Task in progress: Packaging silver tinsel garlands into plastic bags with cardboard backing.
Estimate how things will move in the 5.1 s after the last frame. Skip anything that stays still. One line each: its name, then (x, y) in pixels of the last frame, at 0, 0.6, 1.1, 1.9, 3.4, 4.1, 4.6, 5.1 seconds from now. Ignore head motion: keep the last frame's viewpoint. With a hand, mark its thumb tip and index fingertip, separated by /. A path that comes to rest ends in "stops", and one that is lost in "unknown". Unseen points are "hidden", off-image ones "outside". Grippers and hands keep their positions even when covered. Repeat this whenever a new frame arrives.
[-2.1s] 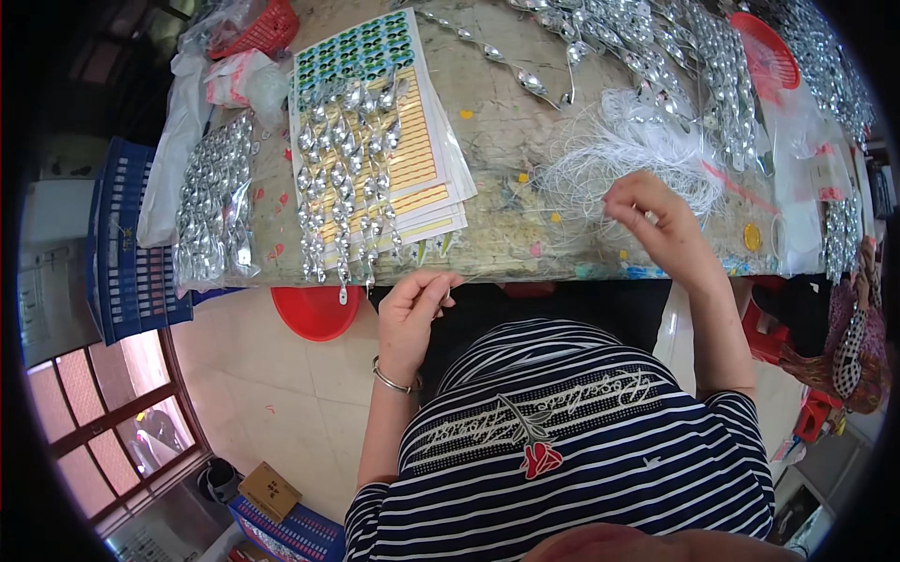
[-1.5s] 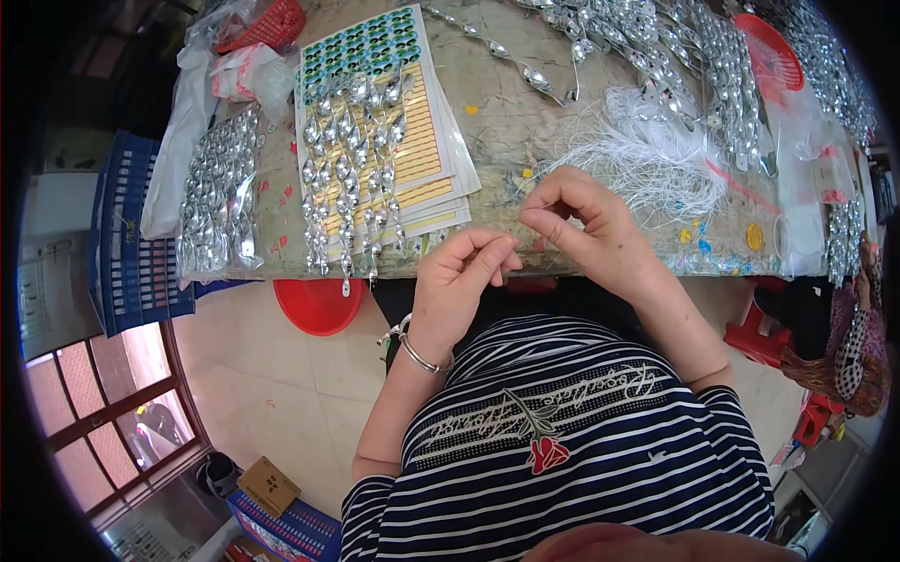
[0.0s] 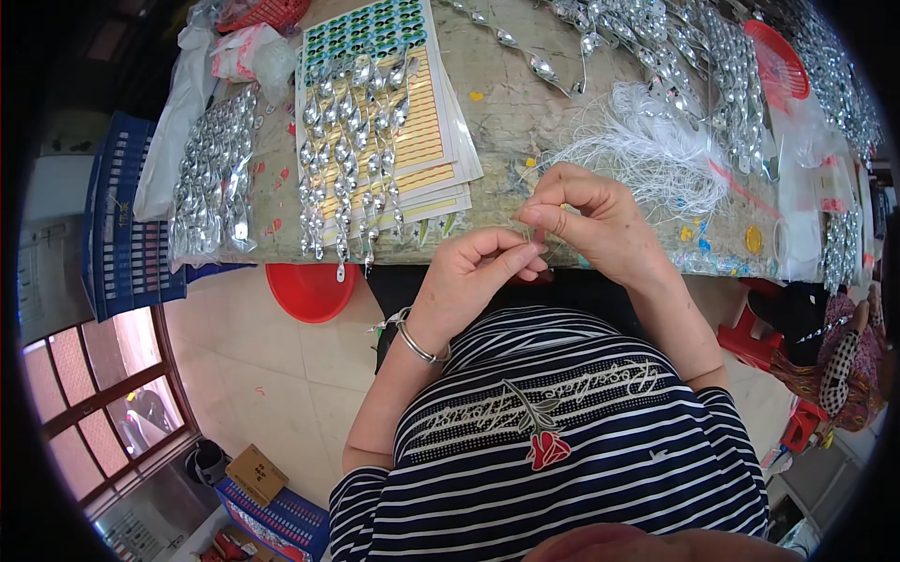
thin white string: (533, 235) (530, 227) (529, 207) (531, 229) (522, 224) stops
left hand: (529, 253)/(539, 254) (519, 246)/(531, 242) (515, 238)/(518, 229) (521, 242)/(525, 242) (510, 234)/(516, 232) (516, 241)/(520, 243) stops
right hand: (531, 217)/(526, 219) (527, 213)/(523, 213) (560, 194)/(537, 194) (543, 225)/(539, 229) (531, 250)/(533, 241) (531, 218)/(526, 219) (537, 235)/(534, 223) (533, 233)/(536, 225)

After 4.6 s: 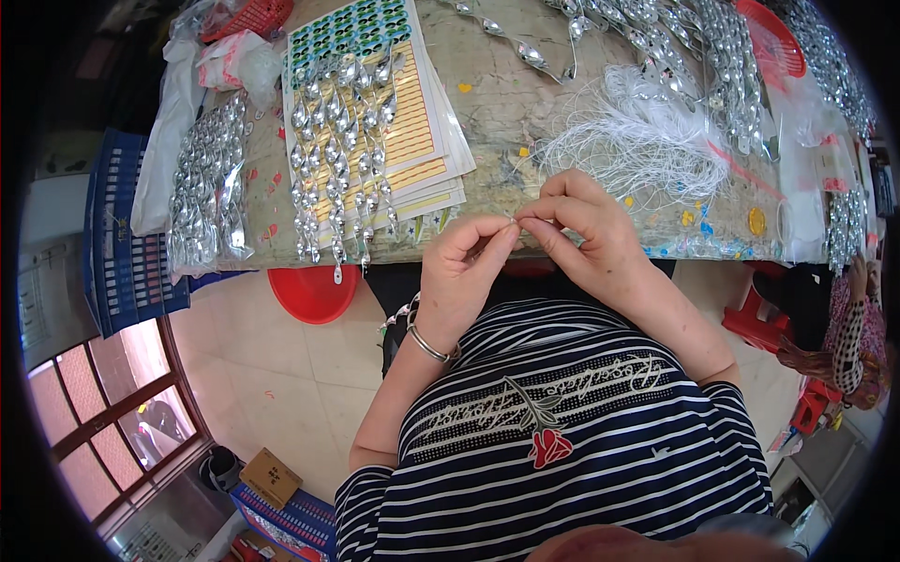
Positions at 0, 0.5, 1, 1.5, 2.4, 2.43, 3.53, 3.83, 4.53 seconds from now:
twisted silver tinsel strand: (402, 311) (403, 310) (401, 309) (399, 312) (404, 307) (403, 309) (499, 251) (461, 143) (413, 152)
thin white string: (515, 221) (516, 222) (513, 224) (514, 219) (546, 236) (549, 232) (602, 137) (527, 26) hidden
left hand: (511, 236)/(512, 233) (509, 234)/(510, 234) (508, 234)/(511, 231) (512, 236)/(513, 231) (521, 251)/(529, 244) (522, 253)/(531, 248) (473, 301)/(473, 284) (446, 233)/(441, 213) (434, 203)/(411, 171)
right hand: (533, 227)/(529, 215) (529, 226)/(531, 217) (528, 229)/(526, 224) (531, 225)/(527, 215) (568, 178)/(564, 194) (577, 168)/(576, 185) (638, 50)/(627, 59) outside (427, 139)/(396, 130)

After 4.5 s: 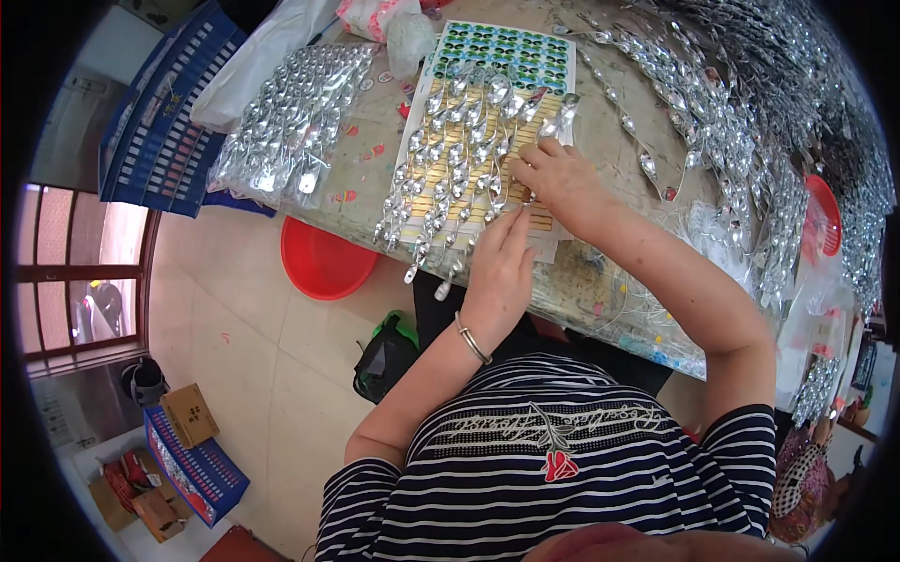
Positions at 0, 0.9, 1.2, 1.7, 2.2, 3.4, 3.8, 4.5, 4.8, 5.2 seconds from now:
twisted silver tinsel strand: (529, 197) (527, 224) (522, 221) (513, 220) hidden hidden hidden hidden hidden hidden
bunch of twisted silver tinsel strands: (453, 162) (457, 162) (456, 160) (458, 162) (469, 163) (484, 173) (489, 175) (483, 175) (487, 180) (506, 183)
left hand: (530, 250)/(526, 214) (484, 246)/(484, 216) (481, 244)/(484, 216) (462, 229)/(455, 198) (463, 206)/(450, 181) (460, 207)/(454, 173) (452, 205)/(443, 171) (426, 209)/(432, 178) (412, 214)/(418, 186) (356, 263)/(359, 246)
right hand: (539, 190)/(518, 168) (543, 200)/(523, 182) (533, 200)/(502, 173) (527, 197)/(511, 180) (507, 190)/(467, 163) (519, 194)/(495, 170) (511, 191)/(471, 168) (493, 187)/(433, 157) (493, 184)/(466, 169) (500, 186)/(481, 180)

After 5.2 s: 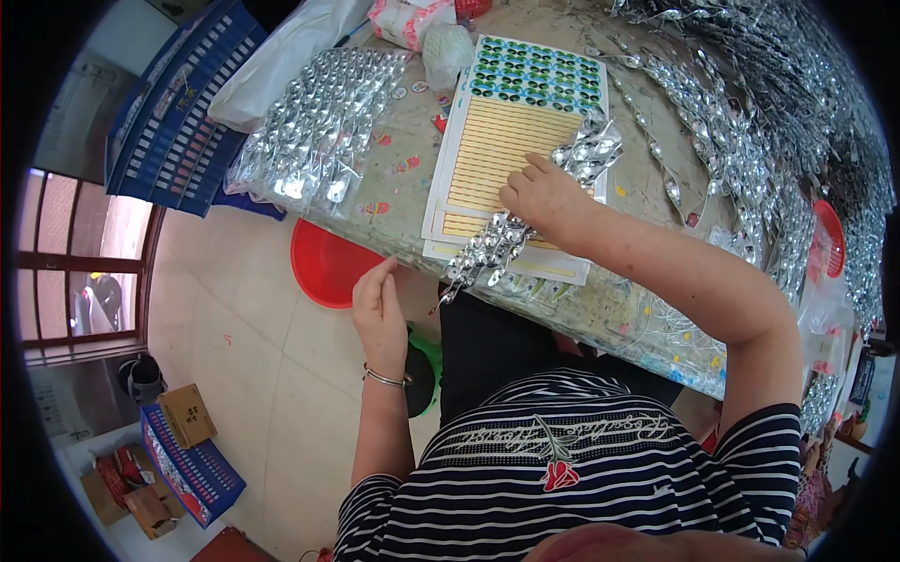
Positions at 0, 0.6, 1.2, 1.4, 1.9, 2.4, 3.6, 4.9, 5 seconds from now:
bunch of twisted silver tinsel strands: (537, 204) (544, 186) (578, 243) (595, 273) (624, 271) (630, 277) (574, 244) (725, 298) (736, 315)
left hand: (387, 278)/(390, 261) (384, 300)/(389, 286) (547, 204)/(576, 159) (619, 251)/(628, 212) (661, 281)/(652, 255) (655, 275)/(652, 257) (562, 188)/(575, 191) (750, 290)/(744, 269) (763, 309)/(758, 286)
right hand: (534, 207)/(516, 200) (546, 189)/(542, 172) (555, 279)/(540, 244) (573, 280)/(556, 274) (608, 290)/(577, 268) (740, 162)/(746, 119) (558, 285)/(595, 205) (701, 333)/(714, 281) (713, 341)/(719, 300)

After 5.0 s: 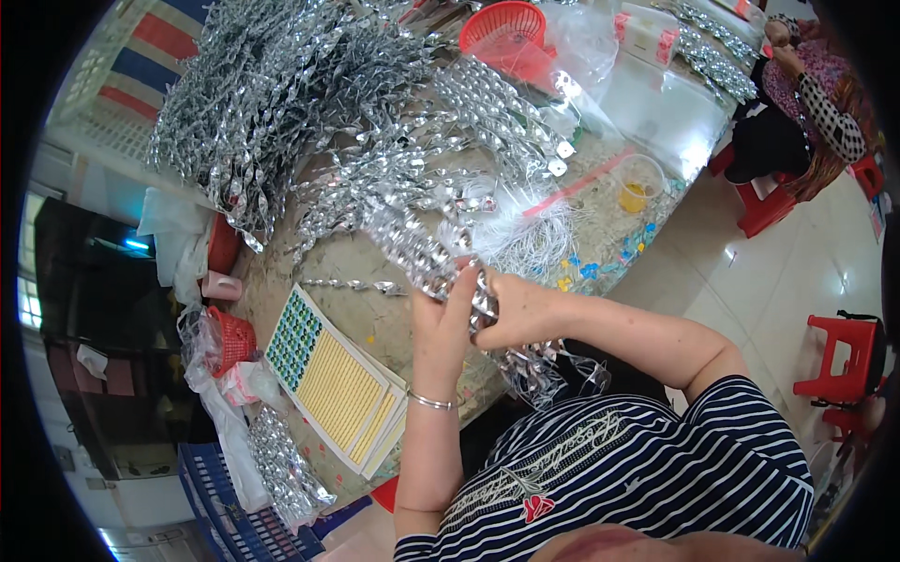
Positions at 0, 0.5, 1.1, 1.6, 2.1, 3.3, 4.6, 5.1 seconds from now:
bunch of twisted silver tinsel strands: (471, 295) (563, 250) (643, 269) (643, 278) (640, 273) (574, 333) (545, 360) (536, 373)
clear plastic bag of silver tinsel with red seal strip: (513, 124) (513, 124) (511, 126) (513, 125) (508, 135) (322, 412) (330, 430) (339, 421)
left hand: (462, 269)/(452, 252) (482, 225)/(484, 203) (496, 153)/(471, 157) (512, 139)/(463, 138) (479, 147)/(470, 141) (329, 423)/(317, 405) (362, 426)/(354, 419) (403, 434)/(385, 429)
right hand: (479, 342)/(469, 294) (558, 292)/(553, 251) (633, 318)/(641, 280) (637, 327)/(642, 289) (637, 322)/(635, 283) (592, 385)/(579, 342) (570, 405)/(548, 358) (566, 410)/(541, 372)

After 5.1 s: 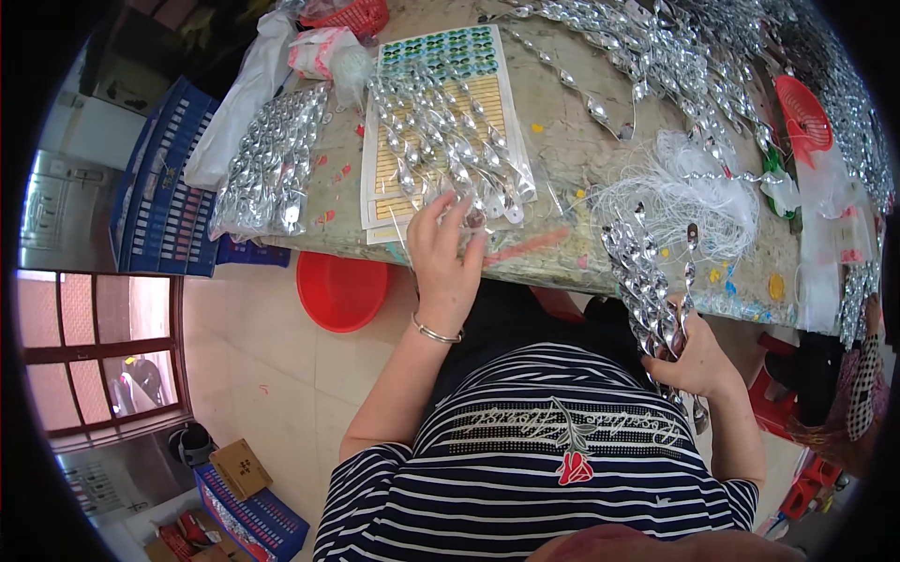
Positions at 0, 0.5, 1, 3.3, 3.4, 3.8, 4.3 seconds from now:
clear plastic bag of silver tinsel with red seal strip: (450, 155) (446, 158) (442, 147) (433, 157) stops
left hand: (479, 234)/(474, 212) (512, 231)/(511, 192) (485, 223)/(477, 192) (432, 206)/(416, 182) (436, 206)/(417, 182) (460, 211)/(438, 192) (450, 216)/(431, 191)

